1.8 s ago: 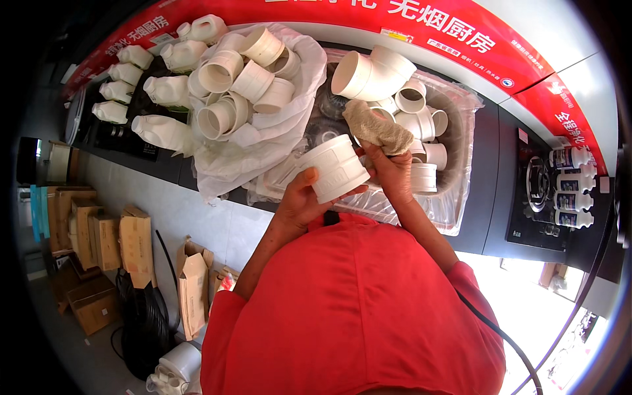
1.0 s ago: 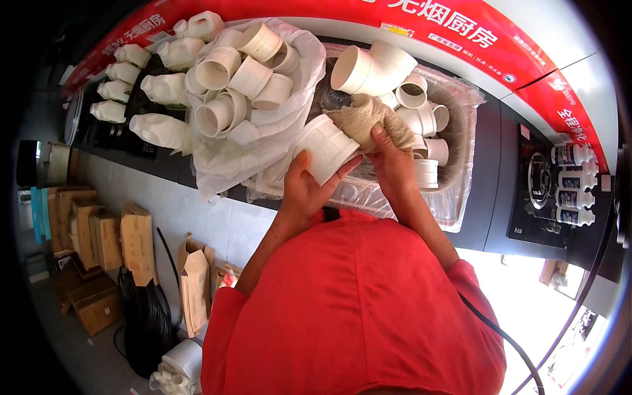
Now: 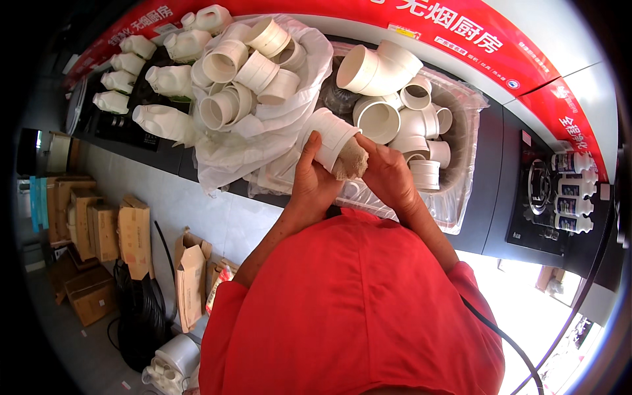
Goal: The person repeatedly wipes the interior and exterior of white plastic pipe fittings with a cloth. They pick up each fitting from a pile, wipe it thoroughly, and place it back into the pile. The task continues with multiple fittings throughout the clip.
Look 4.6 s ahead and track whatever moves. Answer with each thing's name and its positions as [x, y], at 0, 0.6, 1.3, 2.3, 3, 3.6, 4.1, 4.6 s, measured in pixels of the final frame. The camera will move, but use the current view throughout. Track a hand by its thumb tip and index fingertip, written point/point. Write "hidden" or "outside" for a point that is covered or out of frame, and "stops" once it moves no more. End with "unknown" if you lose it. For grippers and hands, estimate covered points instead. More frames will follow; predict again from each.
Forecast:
white plastic elbow pipe fitting: [329, 138] [331, 134] [335, 130] [335, 126] [331, 127] [332, 122] stops
beige wiping cloth: [351, 161] [342, 151] [340, 157] [339, 151] [353, 142] [351, 141] [339, 152] [358, 143]
left hand: [311, 132]/[333, 123] [318, 135]/[341, 129] [318, 124]/[337, 122] [319, 123]/[327, 115] [318, 132]/[324, 111] [319, 126]/[328, 111] [324, 122]/[333, 115] [314, 125]/[320, 102]
right hand: [368, 149]/[340, 134] [337, 156]/[335, 145] [330, 169]/[333, 150] [332, 159]/[336, 138] [342, 150]/[334, 139] [340, 151]/[333, 134] [330, 162]/[333, 133] [345, 153]/[341, 135]

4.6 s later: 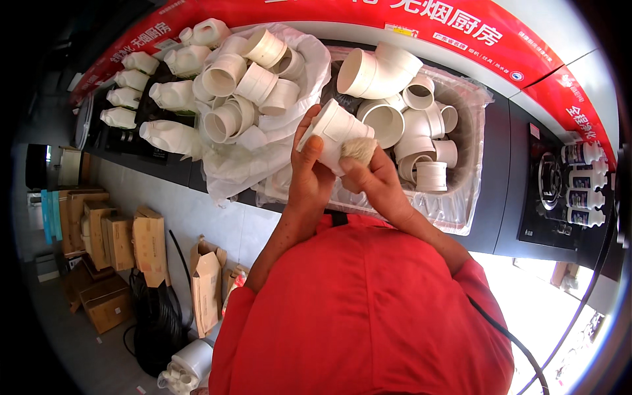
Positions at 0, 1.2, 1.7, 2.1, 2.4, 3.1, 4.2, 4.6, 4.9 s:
white plastic elbow pipe fitting: [336, 133] [345, 135] [339, 144] [344, 143] [348, 141] [352, 138] stops
beige wiping cloth: [358, 151] [370, 161] [362, 169] [353, 166] [367, 163] [371, 159] [366, 155] [368, 158] [360, 164]
left hand: [312, 137]/[319, 111] [356, 175]/[333, 124] [330, 147]/[336, 126] [334, 139]/[344, 133] [324, 142]/[330, 121] [333, 142]/[330, 121] [334, 142]/[334, 128] [338, 139]/[337, 123] [341, 137]/[345, 129]
right hand: [345, 162]/[341, 144] [381, 140]/[354, 140] [366, 149]/[348, 143] [344, 165]/[343, 150] [366, 145]/[354, 145] [362, 148]/[356, 144] [352, 159]/[354, 147] [350, 161]/[353, 146] [348, 166]/[354, 148]

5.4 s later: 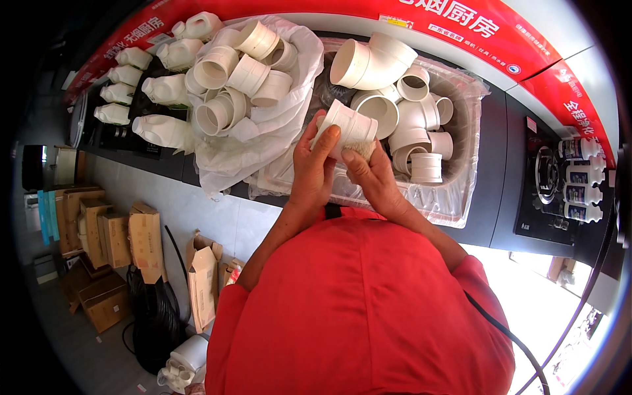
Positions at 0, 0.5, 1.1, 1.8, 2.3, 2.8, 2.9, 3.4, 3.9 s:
white plastic elbow pipe fitting: [347, 127] [346, 127] [348, 129] [340, 137] [339, 137] [342, 139] [341, 140] [347, 141] [338, 148]
beige wiping cloth: [360, 150] [365, 143] [353, 156] [350, 162] [351, 159] [360, 152] [356, 153] [365, 152] [350, 171]
left hand: [332, 129]/[329, 113] [333, 132]/[320, 112] [333, 128]/[336, 119] [327, 126]/[332, 118] [329, 127]/[325, 107] [342, 137]/[331, 109] [339, 135]/[332, 110] [335, 129]/[342, 118] [325, 122]/[340, 120]
right hand: [347, 153]/[343, 135] [355, 144]/[349, 133] [343, 159]/[349, 135] [342, 163]/[347, 140] [338, 168]/[342, 147] [346, 161]/[345, 150] [343, 165]/[342, 150] [352, 163]/[352, 146] [345, 177]/[345, 155]

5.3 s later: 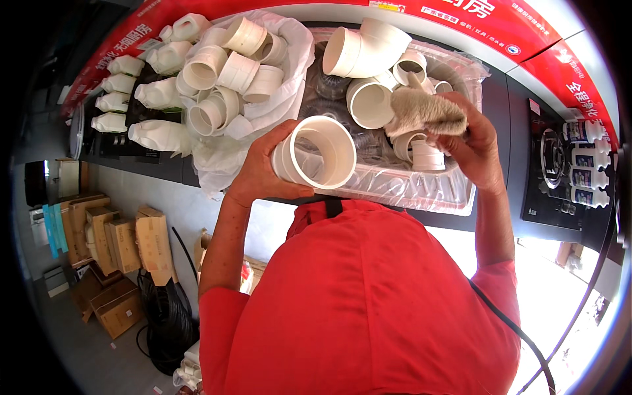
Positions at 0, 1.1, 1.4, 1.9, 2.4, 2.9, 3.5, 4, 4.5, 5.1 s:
white plastic elbow pipe fitting: [314, 153] [271, 91] [227, 52] [216, 27] stops
beige wiping cloth: [425, 114] [405, 165] [411, 165] [405, 170] [406, 168] [411, 180] [445, 191] [455, 146] [412, 156] [403, 116]
short white plastic pipe coupling: [428, 156] [428, 156] [428, 156] [428, 156] [428, 156] [428, 156] [429, 157] [421, 163] [389, 160] [383, 162]
left hand: [313, 192]/[309, 126] [288, 104]/[253, 84] [243, 59]/[212, 50] [228, 28]/[201, 25] [233, 35]/[209, 24] [279, 71]/[270, 47] [423, 155]/[426, 143] [418, 168]/[423, 159] [388, 172]/[393, 165] [392, 168]/[396, 150]
right hand: [431, 138]/[432, 103] [416, 149]/[402, 138] [420, 151]/[407, 142] [416, 156]/[404, 148] [416, 155]/[406, 147] [422, 170]/[413, 162] [454, 183]/[446, 173] [467, 148]/[462, 141] [416, 154]/[411, 143] [415, 126]/[410, 111]

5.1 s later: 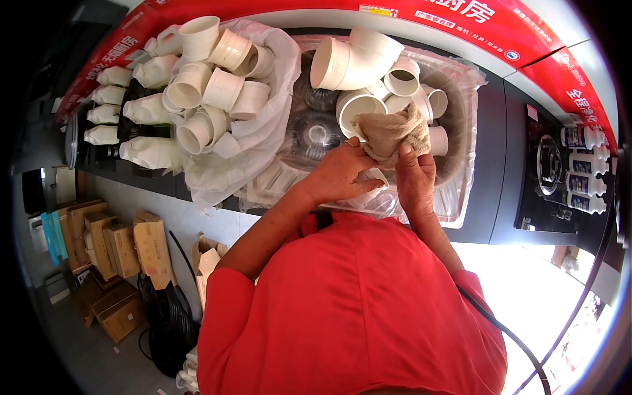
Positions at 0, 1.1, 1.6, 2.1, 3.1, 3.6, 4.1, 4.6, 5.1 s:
beige wiping cloth: [393, 133] [380, 174] [381, 195] [381, 214] [370, 198] [363, 188] [362, 175] [354, 181] [347, 188]
short white plastic pipe coupling: [371, 182] [363, 178] [360, 190] [358, 201] [349, 174] [332, 174] [328, 166] [327, 170] [316, 170]
left hand: [381, 186]/[385, 167] [366, 198]/[363, 187] [371, 218]/[367, 206] [362, 216]/[359, 171] [340, 154]/[347, 141] [334, 163]/[330, 138] [329, 163]/[322, 129] [320, 152]/[330, 140] [317, 156]/[311, 130]
right hand: [405, 145]/[400, 127] [380, 189]/[378, 177] [365, 207]/[364, 194] [369, 195]/[356, 190] [350, 199]/[347, 176] [342, 202]/[336, 175] [338, 184]/[334, 161] [341, 193]/[330, 174] [332, 196]/[323, 170]

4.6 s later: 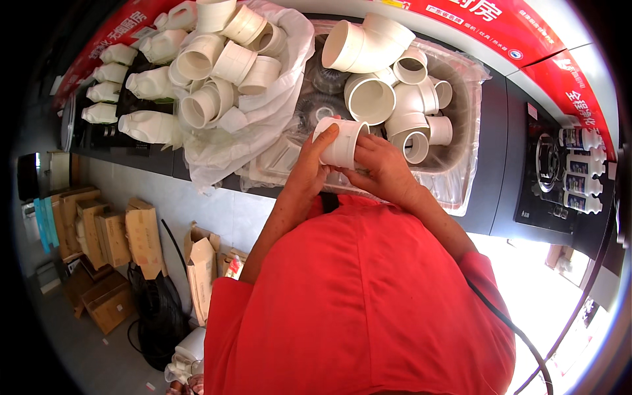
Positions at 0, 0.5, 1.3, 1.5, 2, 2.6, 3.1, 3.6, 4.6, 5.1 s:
beige wiping cloth: [365, 158] [358, 164] [356, 162] [353, 165] [356, 154] [361, 158] [348, 165] stops
short white plastic pipe coupling: [340, 143] [333, 137] [336, 139] [335, 141] [334, 136] [338, 133] [336, 137] [331, 139] [335, 136] [329, 136]
left hand: [330, 128]/[339, 120] [330, 130]/[323, 106] [325, 122]/[332, 113] [327, 124]/[330, 118] [331, 129]/[322, 103] [330, 129]/[325, 106] [321, 122]/[331, 115] [321, 125]/[324, 108] [320, 118]/[330, 110] [317, 125]/[319, 104]
right hand: [350, 171]/[341, 150] [342, 171]/[334, 146] [340, 178]/[338, 147] [341, 173]/[342, 144] [340, 163]/[338, 139] [346, 156]/[339, 135] [337, 173]/[339, 143] [333, 174]/[332, 148] [337, 165]/[335, 139] [331, 169]/[331, 146]

